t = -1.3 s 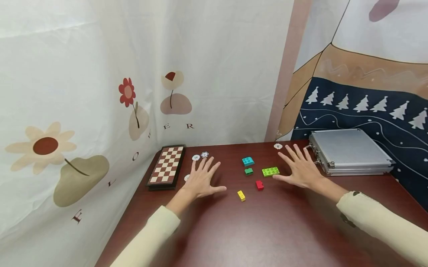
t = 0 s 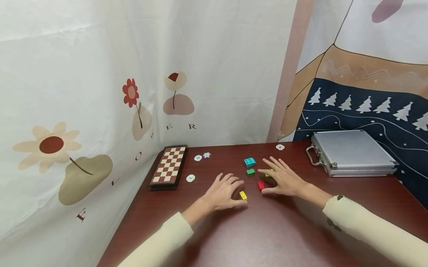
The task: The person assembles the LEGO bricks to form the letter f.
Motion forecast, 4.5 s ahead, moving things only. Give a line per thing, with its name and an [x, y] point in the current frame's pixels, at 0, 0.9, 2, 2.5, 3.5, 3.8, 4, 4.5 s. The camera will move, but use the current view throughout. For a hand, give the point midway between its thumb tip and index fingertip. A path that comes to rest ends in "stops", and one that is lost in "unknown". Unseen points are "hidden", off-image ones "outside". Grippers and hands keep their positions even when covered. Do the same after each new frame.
red LEGO brick: [261, 185] [261, 185] [262, 185] [261, 185] [249, 187] [247, 187] stops
right hand: [255, 182] [255, 188] [253, 188] [252, 187] [241, 190] [239, 191] stops

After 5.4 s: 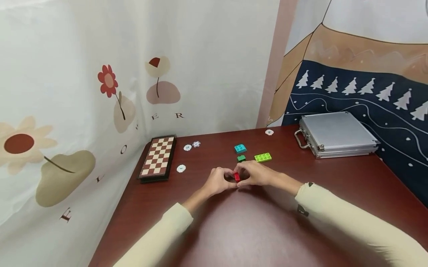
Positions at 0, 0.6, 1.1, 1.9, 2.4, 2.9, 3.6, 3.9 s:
lime green LEGO plate: [263, 157] [263, 157] [262, 158] [261, 160] [253, 165] [244, 172] [239, 176] [239, 175]
right hand: [230, 180] [253, 154] [256, 157] [254, 162] [246, 166] [236, 174] [231, 177] [231, 177]

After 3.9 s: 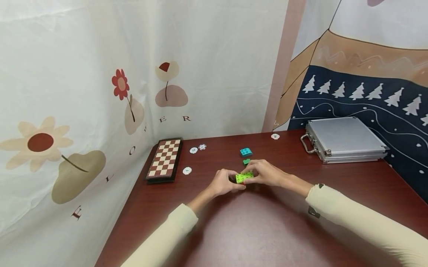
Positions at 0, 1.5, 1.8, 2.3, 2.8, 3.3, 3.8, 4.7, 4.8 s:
right hand: [236, 180] [236, 181] [237, 181] [239, 174] [245, 162] [242, 158] [242, 162] [245, 166] [244, 166]

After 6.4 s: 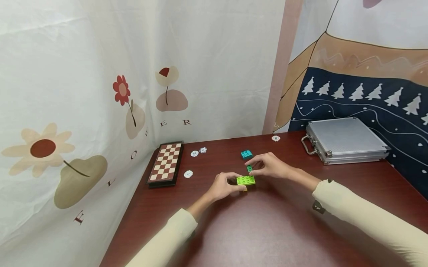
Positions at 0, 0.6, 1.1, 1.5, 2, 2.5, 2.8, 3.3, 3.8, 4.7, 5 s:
small dark green LEGO brick: [249, 169] [243, 175] stops
right hand: [242, 171] [236, 178] [235, 179] [235, 178] [236, 181] [236, 183] [236, 182] [244, 169] [248, 153] [241, 154] [242, 156]

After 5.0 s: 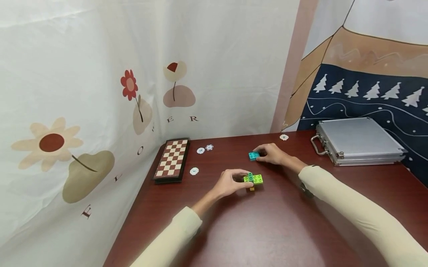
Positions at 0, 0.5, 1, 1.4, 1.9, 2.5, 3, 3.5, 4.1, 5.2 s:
turquoise LEGO brick: [254, 156] [256, 157] [261, 163] [262, 162] [261, 163] [254, 169] [254, 173] [254, 173] [254, 173] [255, 176]
right hand: [249, 155] [248, 159] [252, 165] [254, 163] [253, 165] [247, 172] [246, 176] stops

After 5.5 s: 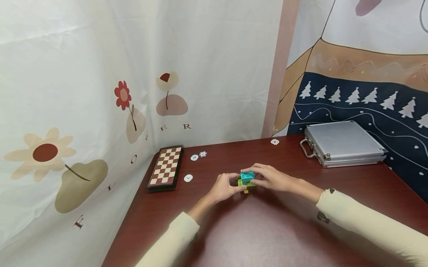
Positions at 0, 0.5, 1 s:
lime green LEGO plate: [247, 184] [252, 176] [253, 175]
turquoise LEGO brick: [247, 177] [252, 168] [252, 167]
left hand: [240, 183] [244, 172] [244, 172]
right hand: [241, 179] [247, 169] [249, 171]

